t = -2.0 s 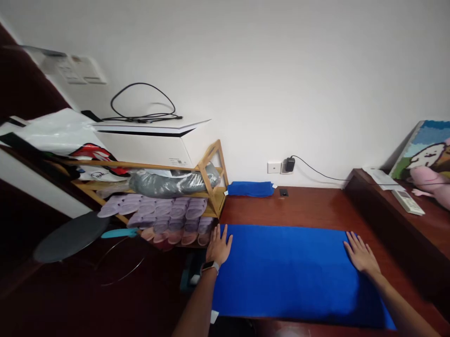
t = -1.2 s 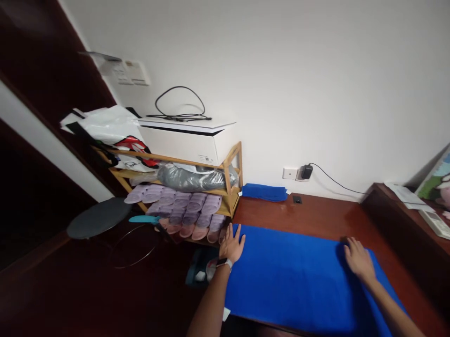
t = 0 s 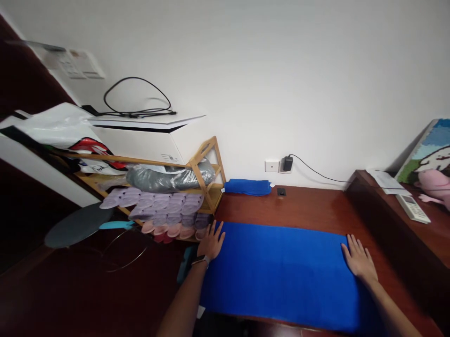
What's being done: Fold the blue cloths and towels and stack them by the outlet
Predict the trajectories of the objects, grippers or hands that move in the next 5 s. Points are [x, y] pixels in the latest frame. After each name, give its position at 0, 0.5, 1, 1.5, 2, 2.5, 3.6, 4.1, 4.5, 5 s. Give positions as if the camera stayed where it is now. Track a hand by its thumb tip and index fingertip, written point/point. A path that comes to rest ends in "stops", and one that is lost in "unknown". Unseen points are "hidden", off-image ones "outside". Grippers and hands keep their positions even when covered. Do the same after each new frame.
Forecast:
left hand: [222, 233]/[221, 222] [228, 229]/[227, 219] [230, 230]/[229, 220] [230, 230]/[228, 219] [230, 228]/[227, 218] [222, 257]/[224, 243] [225, 268]/[229, 253] [224, 268]/[228, 253] [224, 268]/[228, 252] [224, 264]/[227, 251]
right hand: [343, 245]/[348, 236] [341, 246]/[347, 234] [266, 236]/[268, 223] [307, 241]/[309, 230] [343, 244]/[348, 235] [314, 240]/[316, 228] [367, 299]/[370, 282] [265, 264]/[266, 246] [342, 252]/[344, 241] [346, 254]/[349, 242]

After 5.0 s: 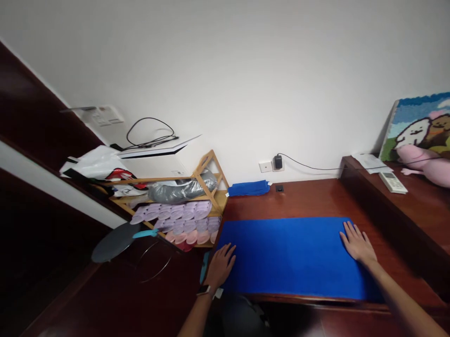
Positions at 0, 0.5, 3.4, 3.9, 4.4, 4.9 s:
blue towel: [292, 256] [292, 256] [284, 253] [259, 263] [233, 262] [231, 260]
left hand: [234, 254]/[236, 244] [240, 232]/[239, 222] [371, 286]/[370, 283] [264, 271]/[264, 276] [208, 292]/[212, 295] [209, 290]/[214, 291]
right hand: [342, 233]/[345, 222] [339, 233]/[342, 219] [343, 212]/[341, 215] [265, 203]/[265, 203] [224, 227]/[222, 228] [221, 227]/[222, 228]

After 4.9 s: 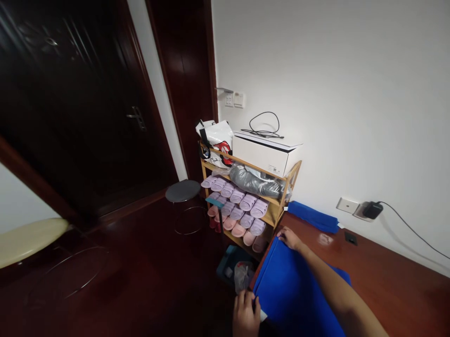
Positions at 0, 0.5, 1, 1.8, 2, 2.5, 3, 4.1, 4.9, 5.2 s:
blue towel: [294, 286] [301, 286] [341, 279] outside outside outside outside [334, 300] [337, 318] [337, 318]
left hand: [254, 297]/[257, 301] [249, 297]/[254, 294] [289, 265]/[295, 261] outside [380, 274]/[371, 272] [368, 236]/[354, 229] [352, 243]/[343, 238] [329, 318]/[322, 297] [331, 320]/[329, 296] [329, 317]/[330, 295]
right hand: [278, 237]/[278, 238] [291, 235]/[293, 238] [406, 252]/[389, 246] outside outside outside outside [351, 299]/[342, 277] [374, 304]/[377, 293] [376, 302]/[378, 290]

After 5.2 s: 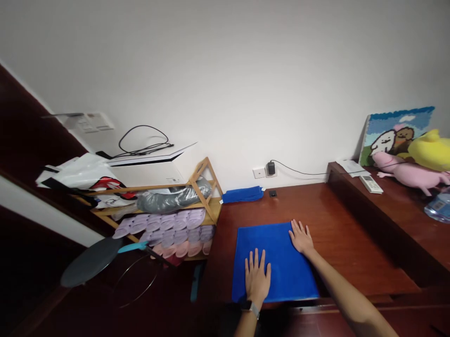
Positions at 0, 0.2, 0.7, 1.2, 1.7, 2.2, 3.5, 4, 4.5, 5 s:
left hand: [266, 265]/[264, 250] [265, 260]/[263, 246] [284, 237]/[281, 226] [247, 235]/[244, 226] [276, 231]/[274, 220] [259, 234]/[255, 223] [283, 234]/[279, 224] [249, 234]/[246, 225] [251, 232]/[247, 223] [292, 233]/[289, 223]

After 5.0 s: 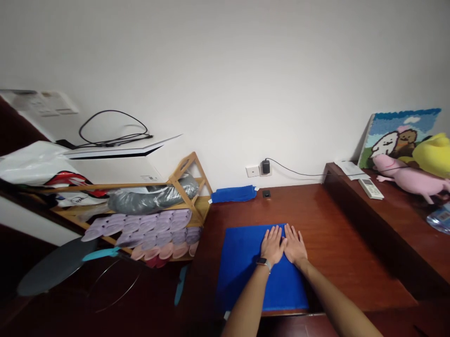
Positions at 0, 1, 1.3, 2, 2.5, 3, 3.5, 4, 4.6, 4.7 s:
left hand: [285, 239]/[282, 228] [239, 239]/[236, 227] [240, 237]/[237, 227] [243, 239]/[242, 229] [236, 263]/[235, 249] [284, 289]/[280, 269] [294, 274]/[291, 256] [230, 281]/[227, 263] stops
right hand: [285, 240]/[285, 227] [282, 237]/[285, 225] [282, 236]/[284, 225] [282, 237]/[285, 225] [292, 238]/[293, 226] [291, 274]/[292, 256] [292, 278]/[291, 259] [291, 278]/[293, 259] [283, 236]/[285, 225] [283, 235]/[284, 225]

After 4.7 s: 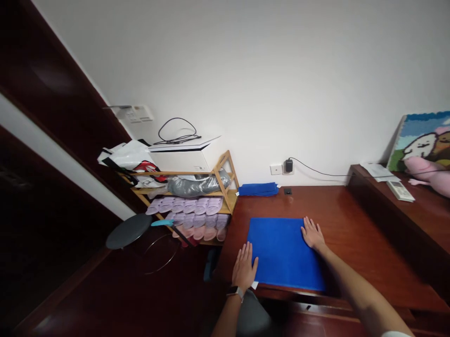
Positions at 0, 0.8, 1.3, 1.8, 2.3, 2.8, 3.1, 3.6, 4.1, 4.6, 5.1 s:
left hand: [256, 257]/[253, 242] [303, 231]/[300, 221] [257, 225]/[255, 216] [298, 232]/[295, 220] [260, 231]/[256, 222] [257, 230]/[255, 220] [295, 228]/[291, 217] [260, 227]/[257, 218] [255, 258]/[253, 244] [258, 258]/[256, 244] [296, 254]/[293, 240]

